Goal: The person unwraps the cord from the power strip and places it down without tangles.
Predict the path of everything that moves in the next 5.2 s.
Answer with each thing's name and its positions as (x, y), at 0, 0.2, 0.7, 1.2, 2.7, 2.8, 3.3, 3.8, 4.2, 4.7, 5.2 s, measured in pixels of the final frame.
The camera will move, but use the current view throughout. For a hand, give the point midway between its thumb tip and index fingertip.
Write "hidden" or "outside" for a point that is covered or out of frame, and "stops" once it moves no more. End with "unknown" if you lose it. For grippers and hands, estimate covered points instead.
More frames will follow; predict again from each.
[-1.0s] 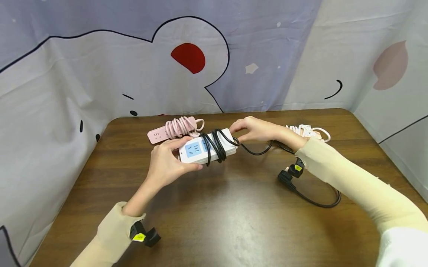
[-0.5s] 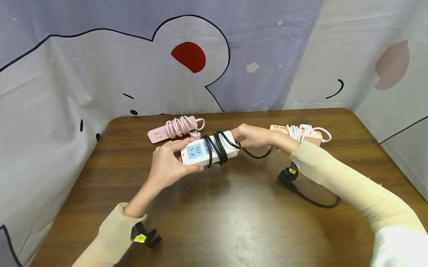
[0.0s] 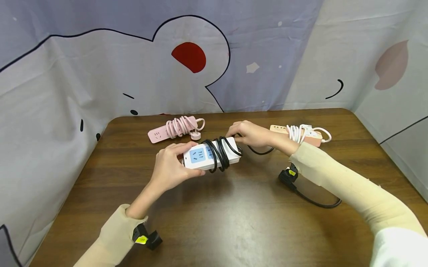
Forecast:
white and blue power strip with black cord: (211, 154) (213, 157) (214, 160) (213, 161) (204, 153) (204, 152) (201, 149) (207, 152) (211, 156) (215, 164) (216, 176)
left hand: (202, 158) (203, 160) (205, 163) (203, 163) (196, 157) (195, 157) (192, 154) (197, 156) (201, 160) (203, 168) (206, 177)
right hand: (228, 140) (226, 138) (225, 126) (232, 118) (271, 140) (273, 143) (274, 163) (271, 171) (263, 167) (261, 146) (265, 128)

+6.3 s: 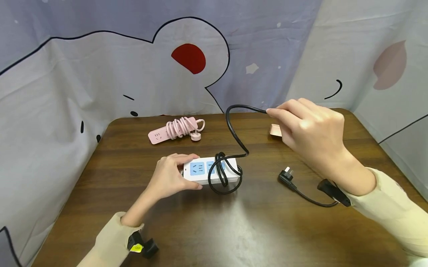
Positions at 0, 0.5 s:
white and blue power strip with black cord: (211, 170) (205, 160)
left hand: (201, 172) (195, 162)
right hand: (272, 111) (280, 130)

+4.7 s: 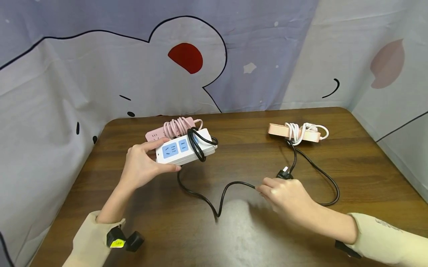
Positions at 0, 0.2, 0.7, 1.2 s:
white and blue power strip with black cord: (186, 148) (189, 147) (194, 147) (195, 147)
left hand: (174, 153) (177, 153) (181, 152) (184, 153)
right hand: (258, 188) (253, 195) (243, 199) (242, 174)

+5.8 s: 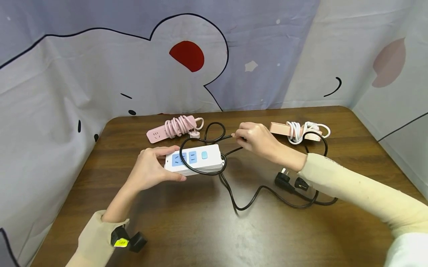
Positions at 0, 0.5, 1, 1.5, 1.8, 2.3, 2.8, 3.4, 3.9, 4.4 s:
white and blue power strip with black cord: (193, 160) (189, 164) (183, 165) (177, 158) (178, 156) (181, 156) (188, 158) (183, 159) (166, 165) (157, 173)
left hand: (183, 162) (179, 166) (172, 168) (167, 162) (166, 160) (169, 159) (178, 160) (174, 162) (159, 170) (151, 178)
right hand: (235, 138) (242, 129) (261, 126) (274, 151) (264, 161) (253, 158) (231, 141) (227, 141) (241, 160) (240, 175)

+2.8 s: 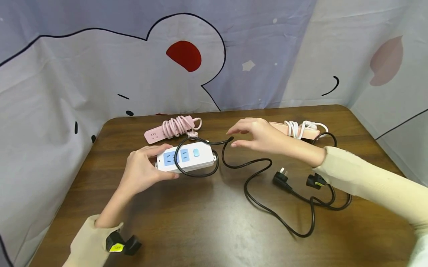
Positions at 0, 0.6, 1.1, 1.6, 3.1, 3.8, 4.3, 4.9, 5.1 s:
white and blue power strip with black cord: (185, 158) (180, 159) (162, 165) (154, 174) (154, 178) (156, 177) (158, 177) (165, 185) (165, 185)
left hand: (176, 160) (172, 162) (157, 171) (148, 179) (152, 179) (153, 179) (159, 171) (208, 136) (228, 125)
right hand: (229, 141) (225, 141) (239, 160) (238, 175) (302, 158) (323, 176) (314, 167) (301, 143) (303, 134)

